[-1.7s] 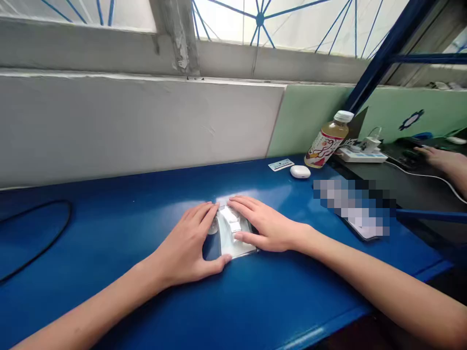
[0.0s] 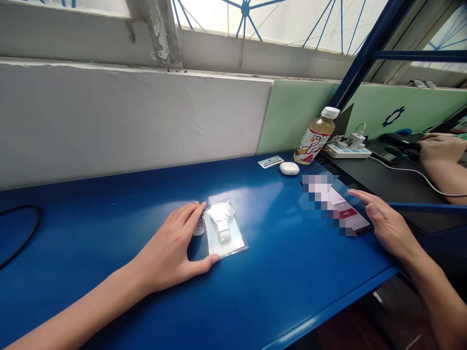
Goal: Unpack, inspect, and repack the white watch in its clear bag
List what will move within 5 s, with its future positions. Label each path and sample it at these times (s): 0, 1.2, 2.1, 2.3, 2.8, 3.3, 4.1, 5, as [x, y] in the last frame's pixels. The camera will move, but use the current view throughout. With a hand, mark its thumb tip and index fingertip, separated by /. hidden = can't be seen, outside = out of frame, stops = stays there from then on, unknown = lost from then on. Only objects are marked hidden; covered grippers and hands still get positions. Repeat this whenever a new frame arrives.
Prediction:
left hand: [213, 254]/[207, 204] [211, 253]/[207, 203] [213, 254]/[208, 205] [214, 253]/[207, 205] [213, 254]/[207, 204] [212, 254]/[207, 204] [209, 253]/[211, 203] [216, 253]/[212, 215]
right hand: [365, 205]/[349, 193] [378, 197]/[343, 188] [371, 207]/[347, 195] [369, 208]/[346, 195] [365, 207]/[344, 195] [366, 207]/[344, 196] [227, 220]/[214, 204] [240, 250]/[222, 209]

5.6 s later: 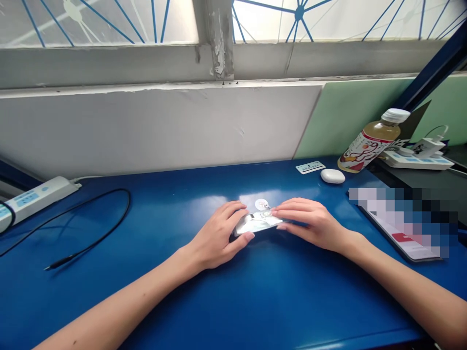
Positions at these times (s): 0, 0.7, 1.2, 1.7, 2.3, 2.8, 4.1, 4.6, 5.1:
white wristwatch: [257, 219] hidden hidden hidden hidden hidden [281, 219] [304, 203] [327, 186]
left hand: [250, 233]/[251, 214] [247, 237]/[246, 206] [247, 235]/[243, 205] [246, 237]/[244, 208] stops
right hand: [281, 227]/[270, 219] [270, 225]/[262, 201] [268, 231]/[261, 205] [264, 225]/[257, 206] [279, 213]/[264, 210] [278, 223]/[267, 214] [276, 228]/[272, 217] [301, 206]/[297, 204] [330, 165]/[323, 178]

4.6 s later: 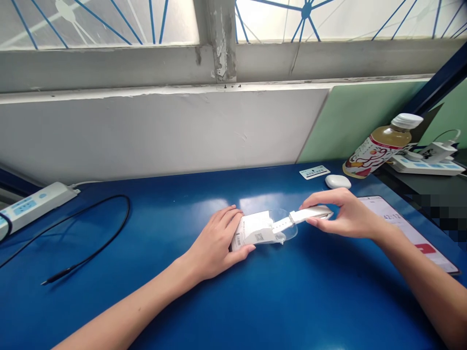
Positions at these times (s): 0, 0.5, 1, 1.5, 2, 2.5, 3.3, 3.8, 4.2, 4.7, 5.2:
white wristwatch: [310, 213] [336, 198] [331, 205] [284, 213] [256, 210] [255, 205] [257, 203] [256, 204] [256, 203] [266, 180] [254, 206]
left hand: [252, 247]/[246, 217] [250, 250]/[246, 220] [252, 255]/[244, 212] [276, 269]/[288, 252] [267, 227]/[285, 243] [265, 222]/[277, 242] [269, 228]/[283, 241] [267, 228]/[283, 242] [266, 224]/[282, 242] [249, 206]/[275, 226] [268, 227]/[276, 227]
right hand: [308, 217]/[303, 214] [341, 177]/[332, 190] [332, 181]/[325, 204] [282, 205]/[279, 208] [253, 182]/[230, 189] [257, 183]/[231, 186] [248, 191]/[233, 190] [249, 191]/[232, 189] [252, 186]/[233, 189] [269, 161]/[266, 169] [244, 192]/[237, 197]

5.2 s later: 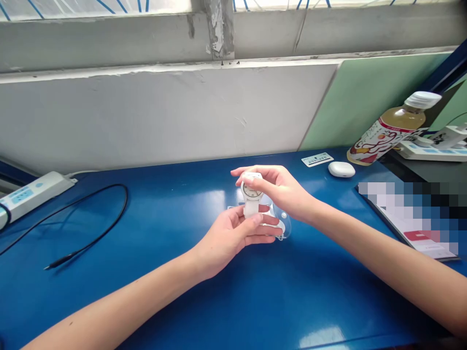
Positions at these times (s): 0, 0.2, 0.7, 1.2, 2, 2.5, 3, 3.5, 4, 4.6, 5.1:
white wristwatch: [252, 193] [255, 196] [254, 197] [253, 198] [263, 215] [288, 210] [289, 217] [280, 215] [272, 217] hidden hidden
left hand: [267, 212]/[275, 213] [271, 215]/[280, 222] [270, 215]/[284, 230] [267, 212]/[281, 233] [257, 222]/[263, 208] [263, 238]/[263, 209] [258, 233]/[262, 211] [258, 235]/[261, 212] [258, 236]/[260, 214] stops
right hand: [242, 178]/[235, 183] [248, 170]/[232, 181] [258, 153]/[227, 180] [258, 153]/[229, 182] [281, 226]/[265, 210] [305, 219]/[294, 207] [301, 226]/[290, 219] [296, 218]/[286, 210] [296, 226]/[279, 191] [298, 219]/[280, 203] [283, 236]/[271, 221]

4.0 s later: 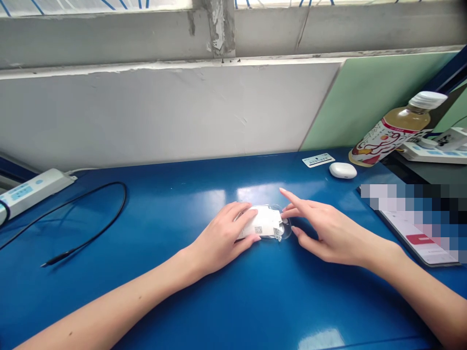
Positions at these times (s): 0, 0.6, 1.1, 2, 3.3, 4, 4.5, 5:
white wristwatch: [271, 218] hidden hidden hidden hidden hidden hidden [281, 213]
clear plastic bag with paper insert: [260, 223] [260, 223] [258, 224] [258, 223] [258, 223] [257, 223] [264, 230] [275, 223]
left hand: [256, 236]/[259, 214] [257, 238]/[260, 219] [257, 237]/[260, 217] [257, 236]/[261, 218] [256, 236]/[259, 217] [258, 238]/[258, 216] [262, 248]/[268, 214] [245, 228]/[255, 201]
right hand: [295, 227]/[279, 191] [298, 220]/[280, 203] [283, 237]/[270, 221] [281, 238]/[266, 215] [281, 233]/[261, 217] [272, 236]/[260, 216] [285, 220]/[270, 214] [294, 202]/[289, 208]

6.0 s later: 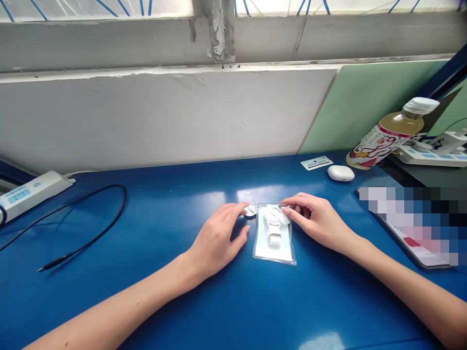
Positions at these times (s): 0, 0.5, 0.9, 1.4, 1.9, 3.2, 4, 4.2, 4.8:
white wristwatch: [274, 225] [273, 226] [276, 219] [275, 221] [269, 220] [269, 220] [265, 221] [265, 217] [268, 223]
clear plastic bag with paper insert: [274, 233] [274, 234] [275, 224] [277, 229] [270, 228] [270, 228] [266, 229] [265, 223] [262, 224]
left hand: [246, 226]/[252, 206] [248, 229]/[251, 210] [252, 237]/[258, 221] [252, 238]/[259, 215] [257, 252]/[256, 208] [257, 239]/[253, 207] [264, 255]/[256, 204] [257, 240]/[255, 202] [252, 244]/[256, 207]
right hand: [284, 209]/[279, 207] [279, 248]/[268, 206] [279, 238]/[271, 200] [289, 249]/[276, 198] [289, 256]/[276, 199] [284, 245]/[273, 194] [283, 254]/[271, 198] [283, 241]/[272, 197] [287, 233]/[276, 206]

